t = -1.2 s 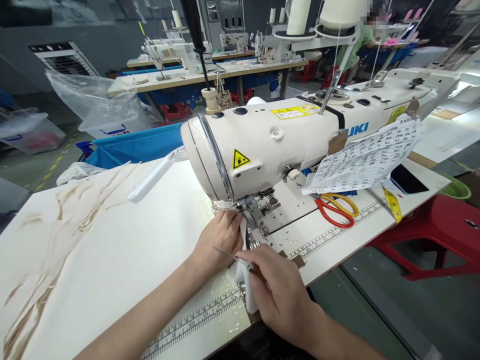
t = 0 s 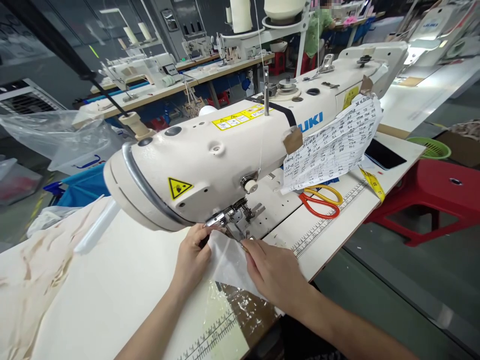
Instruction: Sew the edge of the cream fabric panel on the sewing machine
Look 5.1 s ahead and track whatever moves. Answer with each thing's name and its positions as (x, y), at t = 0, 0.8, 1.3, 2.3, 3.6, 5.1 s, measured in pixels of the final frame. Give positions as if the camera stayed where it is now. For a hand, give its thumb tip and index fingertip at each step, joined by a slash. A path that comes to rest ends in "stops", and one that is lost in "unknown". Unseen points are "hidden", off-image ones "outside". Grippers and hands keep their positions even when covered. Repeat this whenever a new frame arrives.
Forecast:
wooden-handled awl: (246, 240) (249, 239) (248, 238) (272, 303) (252, 276) (279, 262)
cream fabric panel: (229, 263) (229, 261) (228, 260) (247, 297) (241, 284) (215, 243)
left hand: (215, 234)/(222, 234) (217, 236)/(220, 231) (213, 236)/(218, 235) (225, 259)/(231, 237) (234, 267)/(234, 240) (232, 265)/(234, 241)
right hand: (250, 254)/(242, 245) (250, 254)/(241, 243) (247, 253)/(241, 242) (286, 303)/(265, 289) (263, 279)/(248, 274) (276, 266)/(270, 269)

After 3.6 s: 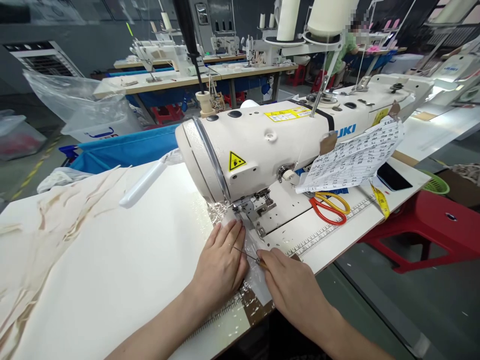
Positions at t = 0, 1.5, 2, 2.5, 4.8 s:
wooden-handled awl: (260, 262) (289, 252) (289, 252) (284, 247) hidden
cream fabric panel: (253, 265) (231, 226) (226, 221) (222, 214) (204, 191)
left hand: (245, 250)/(247, 228) (243, 249)/(246, 228) (246, 251)/(248, 231) (244, 247)/(245, 226) outside
right hand: (270, 267)/(256, 259) (287, 255)/(279, 258) (287, 254)/(277, 253) (282, 253)/(274, 236) unknown

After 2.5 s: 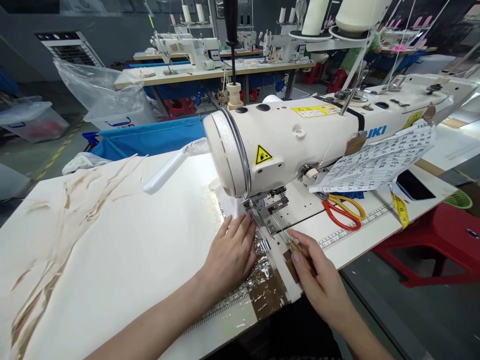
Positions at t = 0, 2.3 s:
cream fabric panel: (235, 208) (218, 185)
left hand: (255, 243)/(256, 222) outside

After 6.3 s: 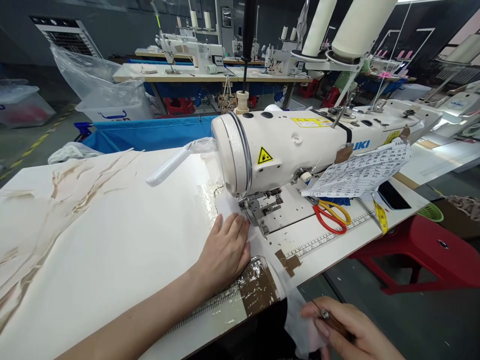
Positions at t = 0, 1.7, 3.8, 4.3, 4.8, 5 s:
wooden-handled awl: (327, 316) hidden hidden hidden hidden (276, 252)
cream fabric panel: (283, 283) (270, 277) hidden hidden (254, 257) (265, 263)
left hand: (248, 241)/(250, 222) (243, 232)/(246, 217) unknown

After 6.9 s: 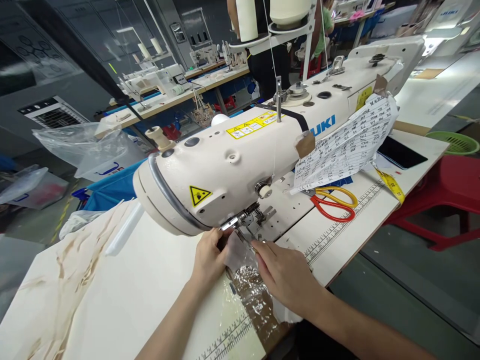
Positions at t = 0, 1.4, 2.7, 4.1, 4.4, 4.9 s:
wooden-handled awl: (259, 243) (299, 314) (297, 319) (264, 269) (262, 266) (238, 291)
cream fabric panel: (247, 260) (275, 282) (276, 326) (260, 296) (257, 295) (242, 292)
left hand: (234, 234)/(232, 235) (232, 250)/(243, 239) (230, 256)/(242, 237) (229, 252)/(237, 237) (232, 252)/(240, 240) (236, 246)/(240, 237)
right hand: (259, 255)/(251, 243) (308, 323)/(290, 317) (294, 336)/(283, 330) (273, 275)/(257, 269) (270, 272)/(255, 264) (248, 295)/(228, 285)

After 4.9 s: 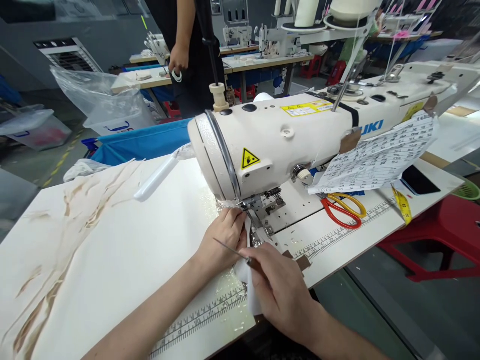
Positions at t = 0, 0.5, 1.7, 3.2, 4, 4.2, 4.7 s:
wooden-handled awl: (249, 261) (271, 245) (259, 229) (269, 244) (286, 284) (283, 276) (277, 269)
cream fabric panel: (247, 265) (252, 248) (247, 243) (251, 256) (265, 276) (265, 273) (266, 270)
left hand: (244, 225)/(249, 218) (240, 213)/(242, 216) (241, 212)/(242, 216) (236, 219)/(248, 218) (247, 240)/(255, 220) (249, 242)/(253, 220) (253, 251)/(259, 228)
right hand: (258, 267)/(241, 253) (273, 253)/(266, 236) (265, 237)/(257, 225) (274, 250)/(268, 242) (297, 290)/(276, 277) (295, 284)/(276, 271) (288, 274)/(271, 263)

